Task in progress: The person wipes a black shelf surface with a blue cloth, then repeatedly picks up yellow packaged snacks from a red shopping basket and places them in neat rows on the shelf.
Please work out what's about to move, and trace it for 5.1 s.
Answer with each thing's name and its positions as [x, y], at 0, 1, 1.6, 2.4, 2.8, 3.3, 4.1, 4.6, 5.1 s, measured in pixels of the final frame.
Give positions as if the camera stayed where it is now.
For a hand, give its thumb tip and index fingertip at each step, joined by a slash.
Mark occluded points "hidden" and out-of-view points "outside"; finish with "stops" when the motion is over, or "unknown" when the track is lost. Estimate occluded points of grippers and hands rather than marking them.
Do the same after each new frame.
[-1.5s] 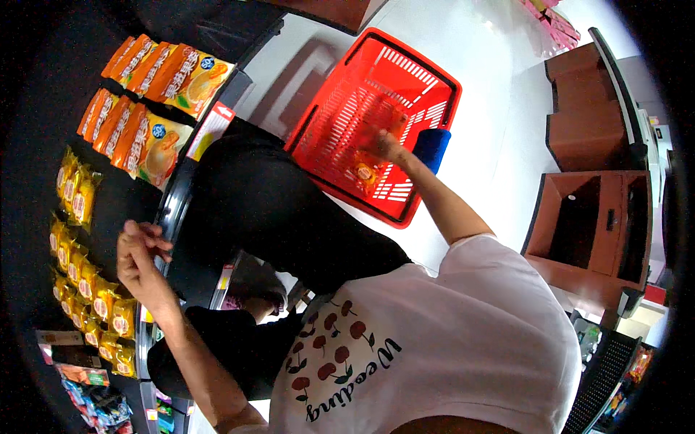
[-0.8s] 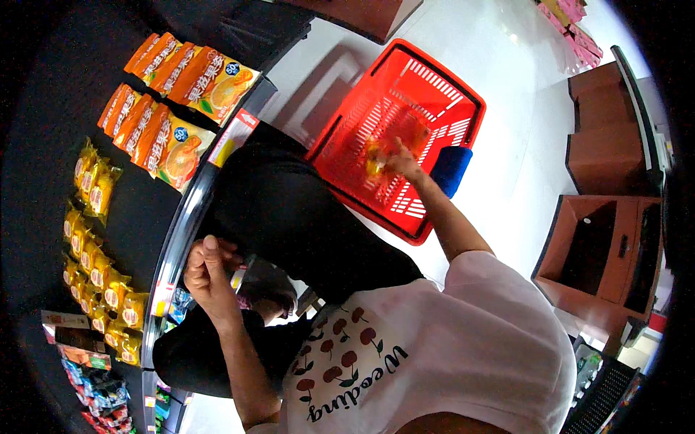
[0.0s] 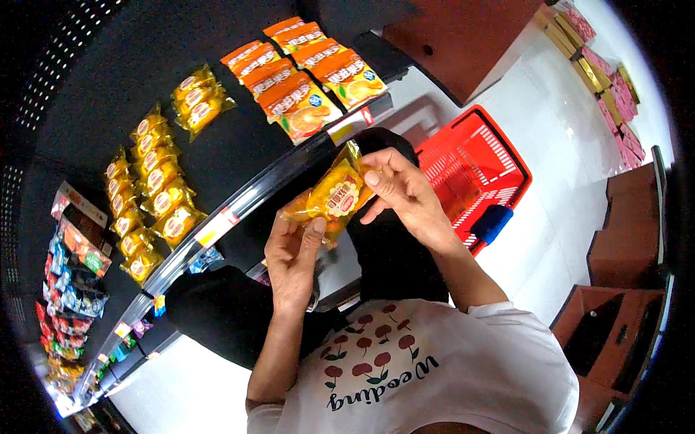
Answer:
yellow packaged bread snack: [337, 195] [299, 214] [234, 180] [210, 131] stops
yellow packaged bread snack: hidden hidden hidden hidden hidden hidden hidden [445, 208] [426, 211]
left hand: [324, 220]/[313, 198] [305, 247]/[292, 213] [233, 185]/[211, 174] [197, 153]/[193, 149] [206, 145]/[199, 142] [209, 144]/[201, 140] [230, 151]/[241, 180] [270, 153]/[271, 179] [291, 152]/[290, 179]
right hand: [372, 172]/[360, 165] [306, 179]/[300, 177] [269, 178]/[268, 161] [231, 118]/[241, 114] [230, 120]/[242, 115] [227, 122]/[238, 114] [424, 153]/[425, 152] [443, 200]/[453, 193] [417, 217]/[428, 204]

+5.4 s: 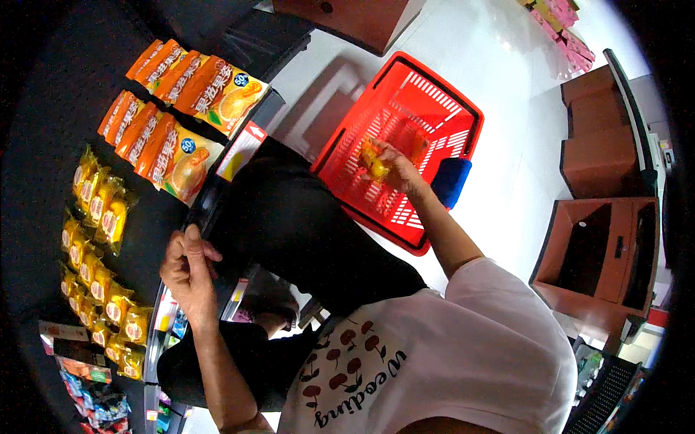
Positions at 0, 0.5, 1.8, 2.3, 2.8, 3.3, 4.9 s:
yellow packaged bread snack: [375, 161] [337, 182] [146, 258] [134, 238] [134, 233] [130, 238] [130, 238]
yellow packaged bread snack: [415, 144] hidden hidden hidden hidden hidden [384, 163]
left hand: [192, 231]/[207, 256] [238, 255]/[221, 228] [148, 282]/[143, 284] [149, 263]/[137, 260] [153, 258]/[136, 256] [155, 271]/[140, 262] [238, 247]/[247, 261]
right hand: [380, 157]/[368, 143] [372, 163]/[312, 124] [171, 238]/[165, 204] [151, 215]/[155, 201] [151, 212]/[153, 196] [147, 230]/[143, 220] [372, 168]/[376, 153]

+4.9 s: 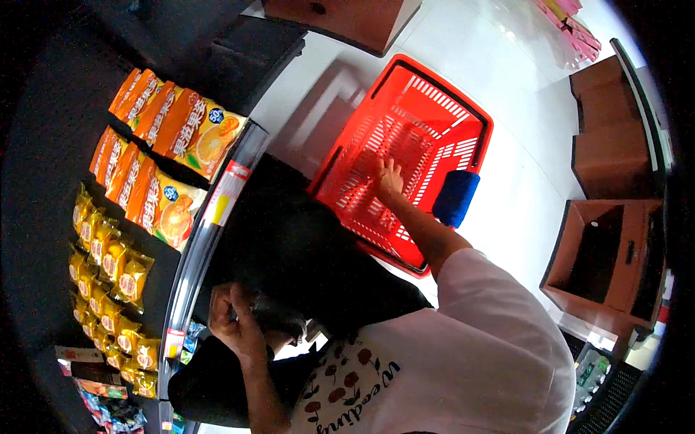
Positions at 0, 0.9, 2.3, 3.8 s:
yellow packaged bread snack: [389, 171] [346, 246] [182, 328] [148, 306]
left hand: [234, 287]/[244, 298] [269, 326]/[278, 327] [182, 348]/[185, 341] [185, 283]/[173, 265]
right hand: [377, 176]/[380, 160] [382, 239]/[331, 172] [204, 295]/[197, 277] [189, 180]/[184, 159]

